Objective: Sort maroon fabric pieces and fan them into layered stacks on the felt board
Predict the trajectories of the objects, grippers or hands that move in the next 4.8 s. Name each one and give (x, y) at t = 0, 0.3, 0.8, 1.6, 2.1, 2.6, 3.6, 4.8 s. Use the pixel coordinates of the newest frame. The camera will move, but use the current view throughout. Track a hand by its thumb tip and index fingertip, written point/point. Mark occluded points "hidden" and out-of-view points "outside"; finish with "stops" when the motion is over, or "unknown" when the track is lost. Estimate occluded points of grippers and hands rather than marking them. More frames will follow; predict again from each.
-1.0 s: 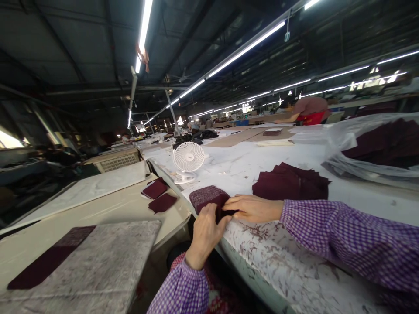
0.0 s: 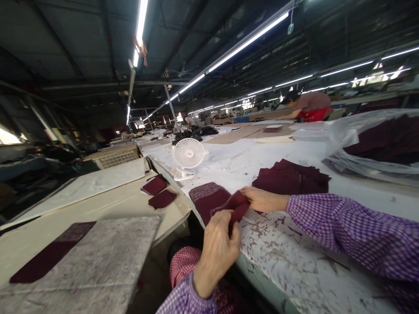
maroon fabric piece: (234, 208) (245, 219) (264, 252) (264, 243) (263, 244) (264, 243) (260, 246) (268, 194)
left hand: (230, 218)/(233, 213) (254, 241)/(257, 237) (229, 194)/(236, 206) (247, 212)/(254, 214) (248, 213)/(254, 217) (249, 214)/(254, 216) (230, 221)/(233, 223) (230, 213)/(227, 210)
right hand: (235, 203)/(235, 208) (246, 204)/(242, 203) (262, 222)/(245, 210) (264, 202)/(259, 207) (261, 208)/(263, 212) (266, 206)/(255, 209) (263, 217)/(240, 220) (270, 179)/(265, 177)

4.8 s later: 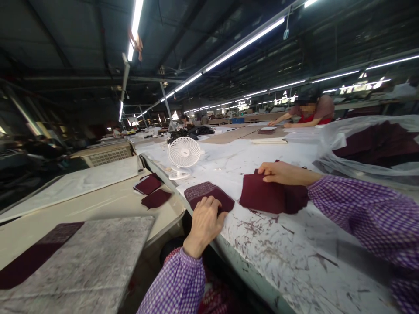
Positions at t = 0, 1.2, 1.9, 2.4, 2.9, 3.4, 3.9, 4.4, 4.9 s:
maroon fabric piece: (208, 194) (161, 200) (251, 239) (252, 237) (253, 237) (254, 237) (253, 239) (251, 241) (245, 241)
left hand: (225, 212)/(222, 209) (158, 195)/(158, 196) (242, 215)/(244, 212) (240, 209)/(242, 209) (240, 208)/(246, 209) (242, 208)/(248, 210) (243, 209)/(251, 211) (238, 213)/(244, 213) (223, 215)/(228, 217)
right hand: (264, 179)/(260, 177) (218, 205)/(213, 199) (251, 213)/(238, 203) (253, 210)/(244, 206) (256, 198)/(254, 203) (257, 204)/(255, 206) (259, 208)/(258, 211) (256, 212)/(248, 216) (261, 216)/(240, 215)

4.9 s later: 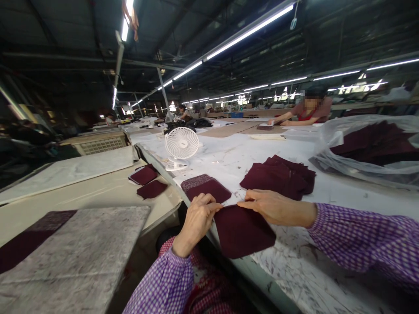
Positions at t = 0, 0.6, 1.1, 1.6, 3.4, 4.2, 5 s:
maroon fabric piece: (206, 188) (206, 188) (206, 188) (206, 188) hidden (256, 225) (257, 233)
left hand: (221, 207)/(225, 209) (217, 209)/(220, 211) (205, 218)/(220, 210) (205, 216)/(217, 211) unknown
right hand: (258, 208)/(238, 206) (246, 207)/(223, 207) (239, 204)/(218, 207) (242, 205)/(243, 206) (216, 179)/(213, 185) (258, 210)/(236, 194) (257, 197)/(251, 200)

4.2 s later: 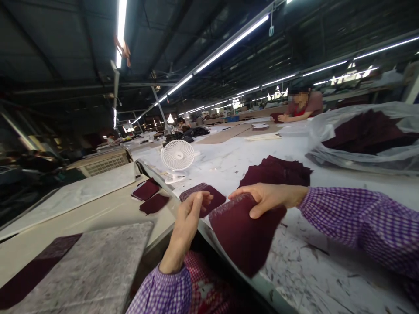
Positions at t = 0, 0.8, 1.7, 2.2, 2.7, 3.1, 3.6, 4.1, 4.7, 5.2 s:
maroon fabric piece: (245, 232) (254, 239) (255, 242) (255, 242) (251, 241) (251, 242) (250, 243) (252, 240) (260, 194) hidden
maroon fabric piece: (204, 196) (204, 196) (204, 196) (204, 196) (204, 196) (204, 196) (204, 196) (204, 196) (195, 194) (177, 192)
left hand: (203, 191)/(211, 195) (237, 210)/(244, 211) (240, 211)/(249, 210) (240, 211)/(248, 212) (224, 217)/(230, 219) (222, 219)/(226, 222) (213, 222)/(217, 224) (209, 215)/(207, 209) (201, 199)/(205, 202) (173, 194)/(174, 196)
right hand: (250, 216)/(230, 200) (253, 201)/(248, 205) (253, 209)/(253, 210) (253, 206)/(245, 210) (251, 211)/(241, 215) (252, 213)/(232, 218) (242, 215)/(220, 220) (240, 219)/(235, 214) (241, 175)/(237, 175) (204, 199)/(202, 196)

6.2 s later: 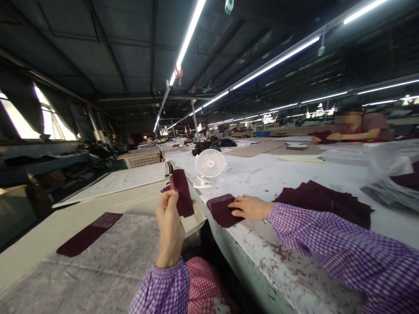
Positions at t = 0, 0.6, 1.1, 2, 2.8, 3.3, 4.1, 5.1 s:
maroon fabric piece: (182, 192) (277, 257) (286, 267) (286, 271) (284, 271) (281, 270) (282, 240) hidden
left hand: (179, 193)/(177, 195) (267, 251)/(273, 255) (266, 231)/(271, 233) (268, 232)/(277, 235) (256, 234)/(262, 239) (245, 237)/(250, 240) (240, 223)/(238, 220) (224, 207)/(224, 209)
right hand: (233, 212)/(229, 207) (275, 237)/(260, 220) (288, 234)/(273, 223) (283, 229)/(283, 231) (285, 238)/(271, 237) (285, 239)/(258, 237) (278, 217)/(276, 218) (237, 208)/(232, 209)

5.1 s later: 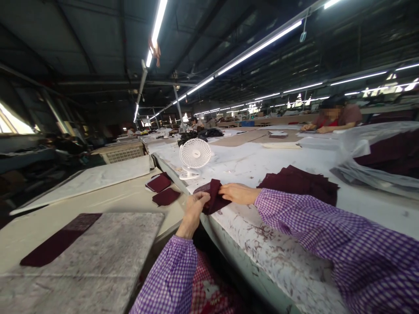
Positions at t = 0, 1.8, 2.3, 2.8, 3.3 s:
maroon fabric piece: (213, 195) (165, 181) (208, 200) (237, 206) (263, 252)
left hand: (210, 197)/(210, 198) (161, 165)/(163, 173) (200, 187)/(199, 194) (233, 213)/(237, 205) (244, 208)/(246, 212)
right hand: (224, 197)/(219, 198) (216, 196)/(213, 188) (231, 189)/(234, 228) (243, 185)/(230, 211) (264, 229)/(257, 226)

